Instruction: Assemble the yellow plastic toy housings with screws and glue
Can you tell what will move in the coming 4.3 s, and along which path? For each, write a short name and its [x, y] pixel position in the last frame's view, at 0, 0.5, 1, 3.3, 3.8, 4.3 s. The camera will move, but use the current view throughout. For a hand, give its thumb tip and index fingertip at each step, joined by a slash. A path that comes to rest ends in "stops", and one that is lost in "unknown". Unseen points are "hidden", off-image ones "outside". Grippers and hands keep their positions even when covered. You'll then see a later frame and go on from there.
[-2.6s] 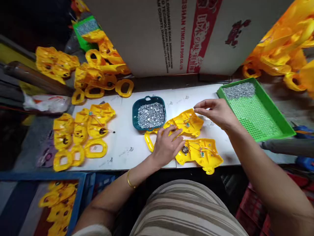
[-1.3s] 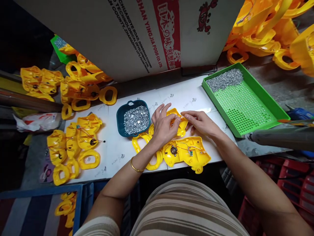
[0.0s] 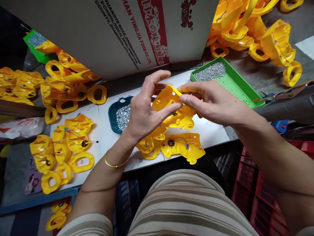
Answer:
yellow toy housing with ring handle: [168, 115] [174, 163] [175, 146] hidden outside hidden
yellow toy housing with ring handle: [177, 146] [177, 146] [173, 154] hidden outside hidden
left hand: [182, 105]/[172, 80] [192, 149]/[189, 136] [168, 158]/[164, 144] unknown
right hand: [175, 100]/[177, 103] [190, 148]/[184, 139] [204, 139]/[201, 131] unknown

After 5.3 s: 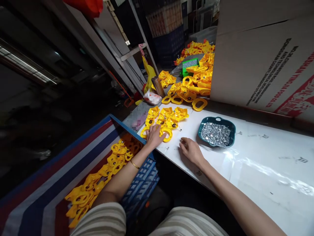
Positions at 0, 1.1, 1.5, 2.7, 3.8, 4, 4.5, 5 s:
yellow toy housing with ring handle: [172, 122] [313, 199] outside outside outside outside [311, 212] [313, 213]
yellow toy housing with ring handle: [161, 121] [260, 163] [258, 162] [248, 161] stops
left hand: [164, 132]/[160, 125] [252, 192]/[260, 179] [272, 196]/[284, 189] [300, 201]/[298, 201] [296, 206]/[311, 187] [295, 209]/[304, 183] [287, 217]/[297, 187] [284, 216]/[292, 186]
right hand: [184, 147]/[182, 143] [288, 224]/[284, 214] outside outside [298, 198]/[300, 199] [296, 199]/[300, 200] [296, 215]/[294, 210] outside

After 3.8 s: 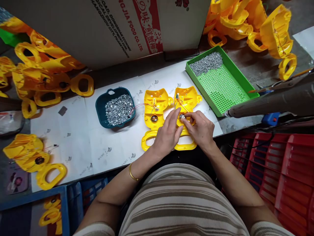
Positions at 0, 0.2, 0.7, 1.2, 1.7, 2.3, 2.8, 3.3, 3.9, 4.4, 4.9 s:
yellow toy housing with ring handle: [185, 115] [185, 116] [187, 123] [186, 123] [187, 123] [188, 124] [188, 124] [189, 123] [188, 123] [185, 125] [184, 123]
yellow toy housing with ring handle: [155, 116] [155, 116] [155, 116] [155, 116] [155, 116] [155, 116] [155, 116] [155, 116] [155, 116] [155, 119] [157, 125]
left hand: [182, 126]/[180, 109] [183, 128]/[178, 109] [183, 136]/[177, 114] [182, 136]/[176, 115] [183, 135]/[180, 117] [185, 140]/[182, 120] [184, 140]/[182, 121] [184, 140]/[182, 121] [183, 139]/[179, 119] [155, 141]/[154, 133] [155, 132]/[151, 127]
right hand: [182, 119]/[185, 117] [182, 120]/[185, 118] [187, 129]/[187, 125] [194, 129]/[191, 126] [201, 131]/[199, 126] [198, 133]/[195, 130] [191, 138]/[187, 136] [190, 137]/[189, 137] [190, 145]/[185, 137] [192, 136]/[185, 131] [165, 129]/[162, 128]

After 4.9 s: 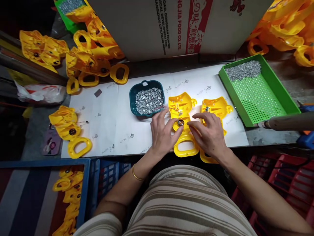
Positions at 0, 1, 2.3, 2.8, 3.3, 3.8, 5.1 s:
yellow toy housing with ring handle: [182, 121] [182, 120] [181, 121] [182, 122] [183, 122] [184, 123] [182, 112]
left hand: [180, 127]/[177, 121] [182, 120]/[181, 122] [172, 122]/[170, 114] [177, 129]/[171, 111] [176, 129]/[170, 107] [180, 126]/[172, 106] [179, 113]/[177, 114]
right hand: [192, 126]/[189, 124] [188, 129]/[185, 121] [187, 127]/[186, 122] [182, 125]/[183, 123] [183, 125]/[183, 122] [183, 126]/[183, 124] [178, 118]/[176, 116]

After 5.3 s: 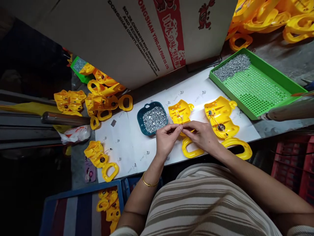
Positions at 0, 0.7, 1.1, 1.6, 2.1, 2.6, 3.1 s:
yellow toy housing with ring handle: [184, 125] [185, 126] [185, 125] [184, 127] [187, 132] [191, 133] [196, 134]
left hand: [182, 127]/[182, 127] [190, 144]/[186, 139] [189, 144]/[186, 140] [185, 140]/[182, 136] [184, 126]/[182, 127] [186, 131]/[186, 127] [190, 129]/[189, 121]
right hand: [183, 129]/[181, 128] [190, 133]/[188, 133] [191, 136]/[189, 135] [199, 142]/[187, 137] [199, 142]/[190, 136] [189, 121]/[186, 120] [194, 120]/[192, 120]

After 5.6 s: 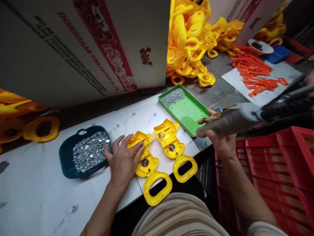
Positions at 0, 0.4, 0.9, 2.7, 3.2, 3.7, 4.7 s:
yellow toy housing with ring handle: [146, 163] [147, 163] [147, 163] [146, 163] [145, 164] [142, 168] [140, 166]
gray electric screwdriver: [215, 127] [253, 94] [243, 100] hidden hidden hidden [230, 118]
left hand: [141, 146]/[142, 145] [140, 146]/[142, 145] [140, 146]/[141, 144] [144, 149]/[144, 148] [143, 148]/[144, 148] [141, 150]/[143, 148] [167, 136]/[168, 136]

